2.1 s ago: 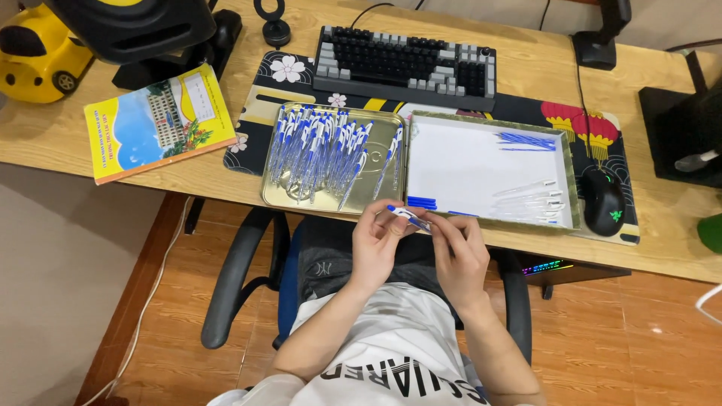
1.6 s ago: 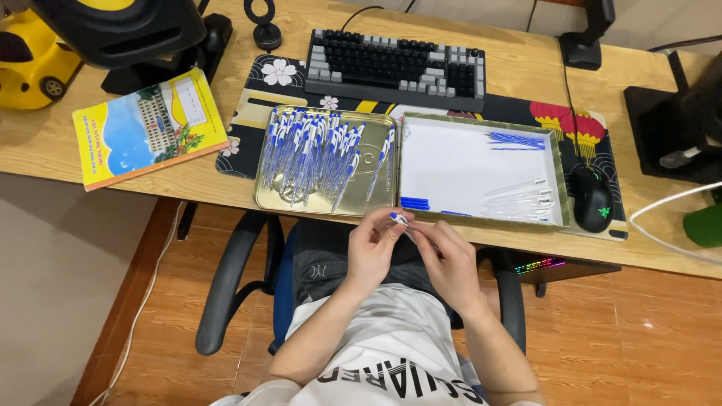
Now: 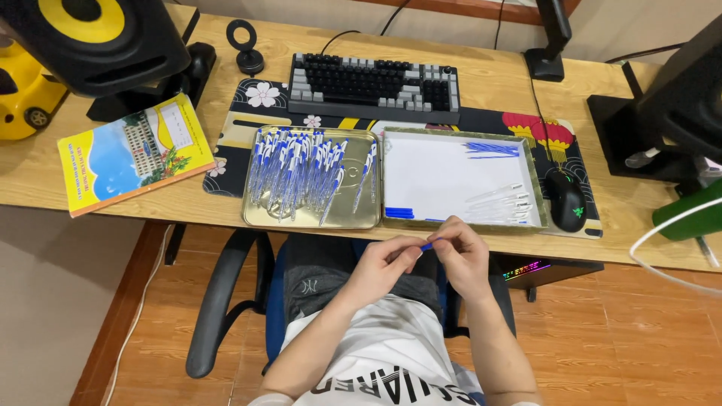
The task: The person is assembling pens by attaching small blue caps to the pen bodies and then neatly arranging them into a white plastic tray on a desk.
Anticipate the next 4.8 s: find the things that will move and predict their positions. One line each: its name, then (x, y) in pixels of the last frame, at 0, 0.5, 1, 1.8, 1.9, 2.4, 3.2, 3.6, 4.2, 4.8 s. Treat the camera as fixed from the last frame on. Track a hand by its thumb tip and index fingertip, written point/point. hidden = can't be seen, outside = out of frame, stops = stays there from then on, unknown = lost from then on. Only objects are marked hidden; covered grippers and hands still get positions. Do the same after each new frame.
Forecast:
clear pen with white clip: (408, 253) (369, 259) (363, 243) (423, 172) (443, 159) (491, 174) hidden hidden hidden hidden
blue pen plunger cap: (428, 246) (423, 203) hidden hidden hidden hidden hidden hidden hidden hidden
thin blue ink refill: hidden hidden hidden hidden (392, 203) (335, 190) (372, 188) (370, 188) (365, 189) (379, 188)
left hand: (416, 247)/(427, 244) (380, 226)/(389, 226) (335, 208)/(343, 207) (371, 225)/(376, 220) (369, 224)/(375, 219) (325, 209)/(330, 204) (351, 212)/(356, 209) (349, 212)/(354, 210) (344, 209)/(350, 208) (371, 201)/(381, 200)
right hand: (434, 235)/(429, 239) (412, 191)/(414, 187) (397, 199)/(394, 194) (423, 173)/(424, 169) (444, 159)/(444, 156) (497, 171)/(495, 169) (423, 182)/(413, 169) (403, 147)/(407, 155) (405, 144)/(406, 156) (379, 178)/(375, 175)

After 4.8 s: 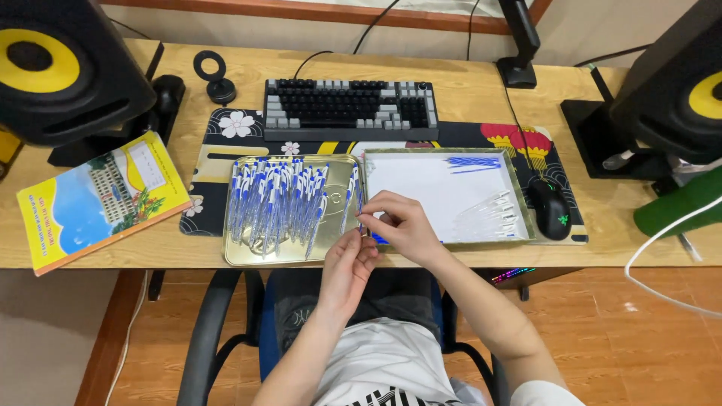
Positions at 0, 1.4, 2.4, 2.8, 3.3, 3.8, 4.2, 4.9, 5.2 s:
clear pen with white clip: (350, 197) (350, 197) (412, 243) (402, 253) (391, 246) (407, 242) (409, 244) (403, 263) (415, 272)
thin blue ink refill: (363, 221) (473, 166) hidden hidden hidden hidden hidden hidden hidden
left hand: (357, 232)/(367, 231) (393, 237)/(400, 222) (403, 263)/(410, 238) (409, 263)/(408, 245) (386, 247)/(373, 235) (378, 244)/(392, 226) (391, 247)/(401, 232) (396, 260)/(418, 275) (420, 271)/(426, 288)
right hand: (362, 213)/(358, 211) (482, 172)/(478, 170) (422, 244)/(420, 221) (440, 245)/(423, 227) (420, 267)/(408, 259) (419, 261)/(411, 252) (415, 259)/(408, 252) (414, 267)/(405, 258) (432, 264)/(429, 259)

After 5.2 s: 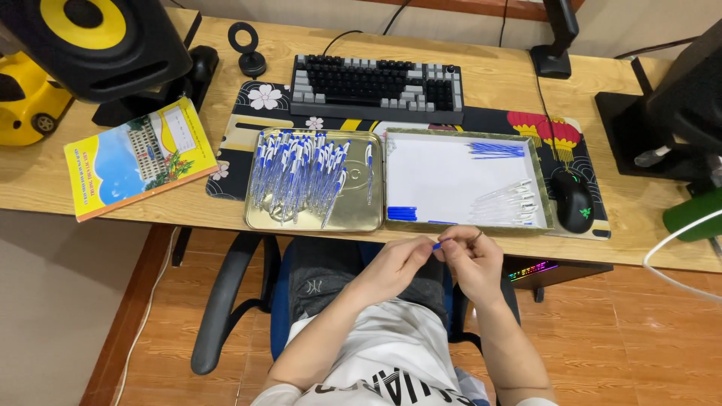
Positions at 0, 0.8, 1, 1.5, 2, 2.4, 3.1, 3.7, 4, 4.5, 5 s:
clear pen with white clip: (426, 248) (413, 239) (413, 272) (363, 254) (381, 202) (398, 180) (482, 132) (501, 182) (499, 184) hidden hidden
blue pen plunger cap: hidden (431, 230) (448, 243) (408, 185) hidden hidden hidden hidden hidden hidden hidden
thin blue ink refill: hidden hidden hidden hidden hidden hidden (395, 190) (390, 192) (389, 194) (409, 205) (395, 194)
left hand: (431, 241)/(435, 259) (419, 237)/(430, 242) (425, 250)/(435, 271) (365, 231)/(384, 239) (341, 208)/(351, 195) (386, 218)/(392, 206) (389, 223)/(395, 215) (387, 220)/(390, 215) (390, 222)/(392, 216) (399, 233)/(401, 227) (390, 225)/(392, 220)
right hand: (443, 239)/(441, 235) (426, 232)/(426, 231) (462, 229)/(453, 235) (410, 189)/(409, 185) (406, 185)/(403, 191) (395, 194)/(392, 192) (486, 145)/(485, 134) (515, 183)/(506, 179) (510, 185)/(503, 179) (420, 167)/(414, 164) (394, 146)/(394, 146)

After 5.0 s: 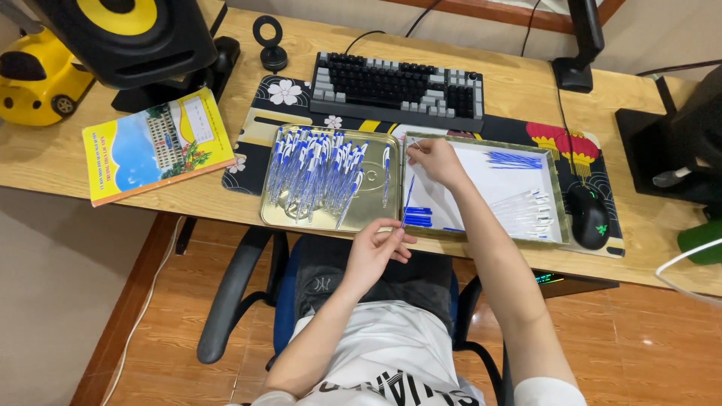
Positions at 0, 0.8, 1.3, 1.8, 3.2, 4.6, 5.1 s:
clear pen with white clip: (386, 176) (386, 176) (386, 176) (386, 176) (407, 231) (397, 230) (397, 243)
thin blue ink refill: (408, 200) (400, 214) (504, 159) hidden hidden hidden hidden
left hand: (401, 231)/(403, 226) (399, 231)/(403, 223) (358, 203)/(362, 198) (390, 199)/(390, 196) (412, 237)/(412, 217) (394, 232)/(389, 227) (412, 244)/(406, 231)
right hand: (409, 151)/(408, 151) (403, 204)/(397, 196) (514, 164)/(512, 161) (519, 172)/(518, 170) (468, 228)/(434, 226) (406, 240)/(404, 232) (449, 236)/(434, 210)

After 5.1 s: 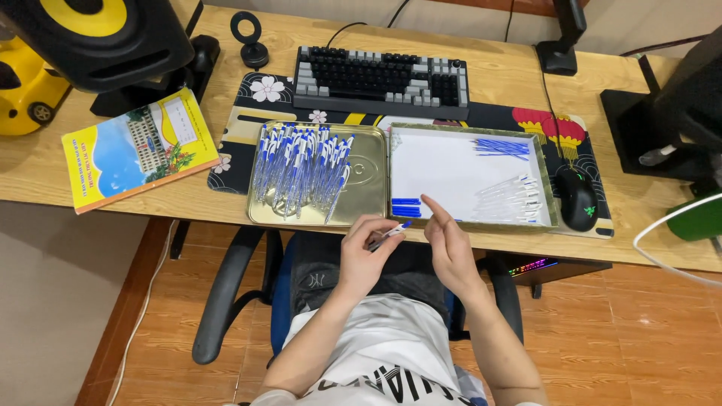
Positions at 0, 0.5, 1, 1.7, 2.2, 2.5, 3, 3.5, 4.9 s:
clear pen with white clip: (387, 235) (395, 231) (401, 230) (385, 243) (407, 218) (419, 208) (428, 179) (524, 127) hidden
blue pen plunger cap: hidden (416, 218) (416, 206) (404, 195) hidden hidden hidden hidden hidden
thin blue ink refill: hidden hidden hidden hidden hidden hidden hidden (409, 197) (392, 186)
left hand: (402, 234)/(395, 221) (406, 233)/(404, 218) (393, 229)/(406, 214) (377, 219)/(380, 202) (370, 212)/(370, 205) (379, 211)/(381, 206) (421, 232)/(418, 225) (405, 223)/(403, 217) (392, 214)/(389, 205)
right hand: (439, 224)/(422, 199) (426, 212)/(423, 206) (432, 190)/(423, 194) (407, 193)/(408, 192) (417, 194)/(404, 189) (405, 220)/(404, 202) (424, 192)/(428, 187) (518, 137)/(522, 125) (404, 154)/(407, 161)

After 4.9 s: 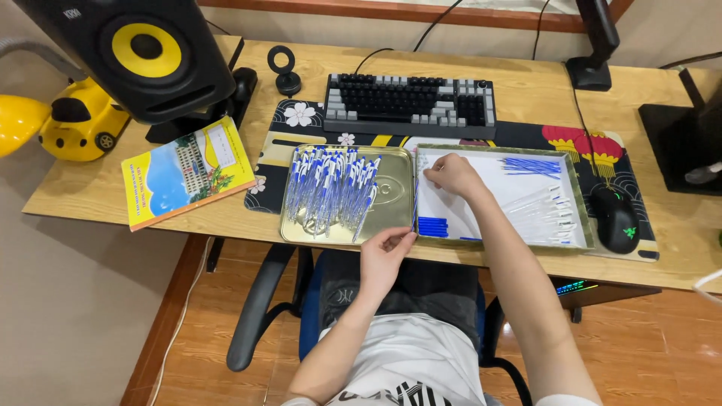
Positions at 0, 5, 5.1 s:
left hand: (415, 235)/(412, 227) (393, 369)/(409, 364) (379, 367)/(401, 360)
right hand: (427, 175)/(431, 181) outside/(686, 375) outside/(676, 377)

